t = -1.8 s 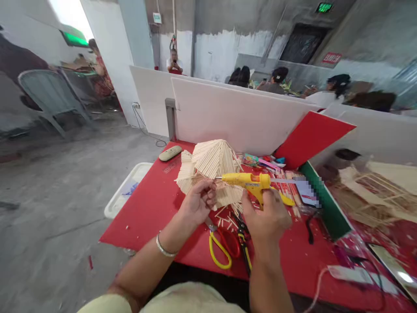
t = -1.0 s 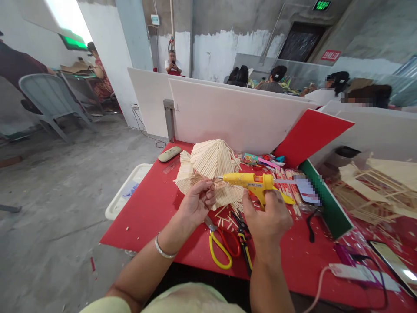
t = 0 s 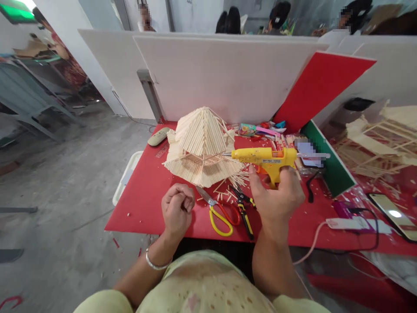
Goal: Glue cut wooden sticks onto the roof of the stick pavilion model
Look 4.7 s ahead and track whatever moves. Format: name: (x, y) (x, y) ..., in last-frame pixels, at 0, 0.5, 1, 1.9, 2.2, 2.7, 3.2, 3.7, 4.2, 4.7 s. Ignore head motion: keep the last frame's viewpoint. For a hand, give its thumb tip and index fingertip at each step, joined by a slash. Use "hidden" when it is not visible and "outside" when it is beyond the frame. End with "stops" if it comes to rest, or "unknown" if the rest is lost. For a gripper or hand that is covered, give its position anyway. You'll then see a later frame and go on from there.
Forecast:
yellow hot glue gun: (268, 158) (289, 177) (286, 192) (281, 192) stops
thin wooden stick: (214, 183) (226, 201) (233, 196) (232, 196) (234, 196) (246, 196) (235, 185) (208, 172) stops
left hand: (189, 192)/(191, 196) (232, 201)/(229, 210) (235, 199)/(237, 200) (232, 201)/(236, 202) (234, 203)/(237, 207) (252, 199)/(248, 200) (240, 186)/(237, 189) (210, 173)/(210, 179) (213, 174)/(213, 177) (214, 173)/(211, 177)
right hand: (252, 169)/(267, 169) (280, 187)/(292, 187) (286, 202)/(294, 202) (282, 198)/(294, 196) (258, 203)/(255, 201) (254, 204)/(250, 195) (243, 188)/(237, 186) (217, 177)/(212, 171) (219, 172)/(214, 174) (218, 175)/(216, 180)

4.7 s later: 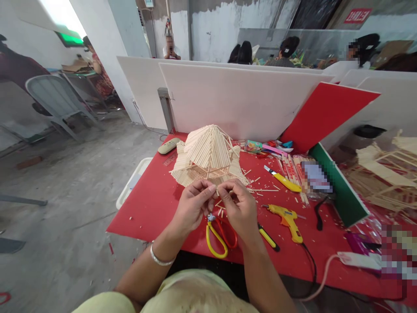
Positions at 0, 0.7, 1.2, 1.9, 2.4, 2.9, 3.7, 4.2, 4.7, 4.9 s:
thin wooden stick: (212, 185) (233, 215) (230, 215) (218, 216) (233, 213) (243, 205) (244, 202) (229, 211) (221, 212) (223, 212)
left hand: (217, 186)/(213, 190) (240, 215)/(233, 224) (227, 218)/(230, 221) (222, 216)/(221, 218) (234, 214)/(233, 213) (246, 204)/(247, 209) (250, 202)/(249, 205) (235, 211)/(235, 216) (227, 215)/(229, 223) (226, 212)/(229, 219)
right hand: (220, 188)/(218, 193) (243, 209)/(242, 213) (238, 207)/(236, 205) (226, 218)/(221, 219) (249, 216)/(243, 213) (270, 200)/(268, 202) (262, 186)/(261, 191) (238, 212)/(236, 215) (234, 219)/(228, 216) (233, 219)/(227, 214)

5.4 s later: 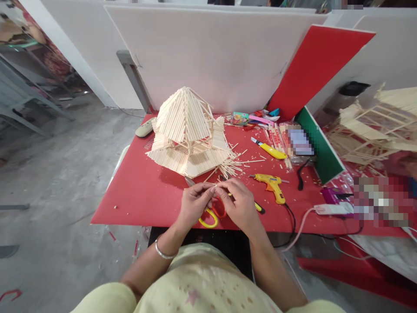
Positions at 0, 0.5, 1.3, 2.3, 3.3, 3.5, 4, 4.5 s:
yellow hot glue gun: (270, 181) (270, 181) (270, 181) (286, 160) (223, 122) (223, 123) (223, 126) (223, 126)
thin wooden stick: (211, 186) (216, 187) (234, 188) (182, 151) (180, 147) stops
left hand: (216, 189)/(217, 189) (219, 188)/(219, 193) (238, 189)/(234, 192) (186, 150)/(184, 155) (183, 146)/(182, 148) (183, 145)/(183, 149) stops
right hand: (219, 189)/(216, 189) (224, 190)/(221, 192) (245, 189)/(239, 189) (278, 178)/(280, 169) (222, 138)/(231, 127) (222, 138)/(231, 127) (224, 140)/(232, 132) (226, 139)/(233, 133)

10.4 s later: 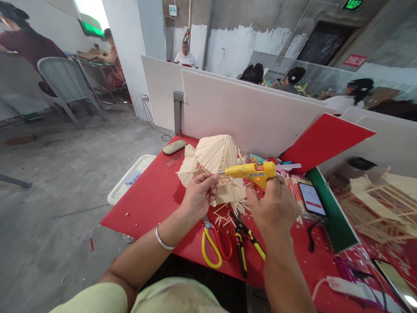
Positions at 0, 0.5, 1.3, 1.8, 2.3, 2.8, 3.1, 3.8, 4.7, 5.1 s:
thin wooden stick: (212, 176) (212, 176) (212, 176) (212, 176) (212, 176) (211, 177) (211, 176) (211, 176) (208, 177) (204, 177)
left hand: (221, 176)/(213, 178) (220, 181)/(209, 176) (215, 182)/(209, 176) (218, 182)/(210, 177) (217, 182)/(209, 177) (217, 182)/(208, 177) (217, 182)/(209, 177) (215, 182)/(209, 177) (211, 185)/(209, 177) (207, 184)/(204, 177)
right hand: (255, 183)/(264, 179) (254, 184)/(263, 178) (256, 184)/(266, 179) (254, 183)/(265, 179) (254, 184)/(265, 180) (255, 182)/(265, 176) (255, 183)/(265, 177) (257, 181)/(266, 174) (259, 179)/(267, 168) (260, 182)/(266, 177)

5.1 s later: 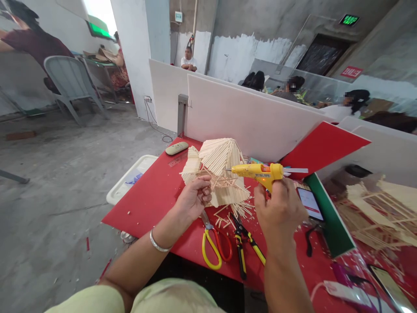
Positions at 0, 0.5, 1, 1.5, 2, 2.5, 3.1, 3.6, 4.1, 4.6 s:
yellow hot glue gun: (261, 172) (261, 172) (260, 167) (261, 166) (260, 161) (261, 158) (260, 154) (260, 158) (259, 165) (259, 170)
thin wooden stick: (208, 178) (206, 176) (204, 176) (203, 175) (202, 175) (202, 171) (202, 172) (203, 174) stops
left hand: (211, 184)/(208, 178) (205, 178)/(206, 177) (203, 177)/(203, 179) (202, 177)/(203, 179) (201, 176)/(202, 178) (202, 172)/(203, 176) (202, 172)/(203, 177) (203, 174)/(204, 179) stops
right hand: (263, 185)/(269, 180) (263, 183)/(269, 178) (262, 178)/(268, 174) (264, 177)/(269, 173) (264, 173)/(268, 169) (267, 172)/(269, 163) (266, 167)/(269, 161) (267, 172)/(272, 164) (265, 177)/(268, 171) (263, 179)/(268, 175)

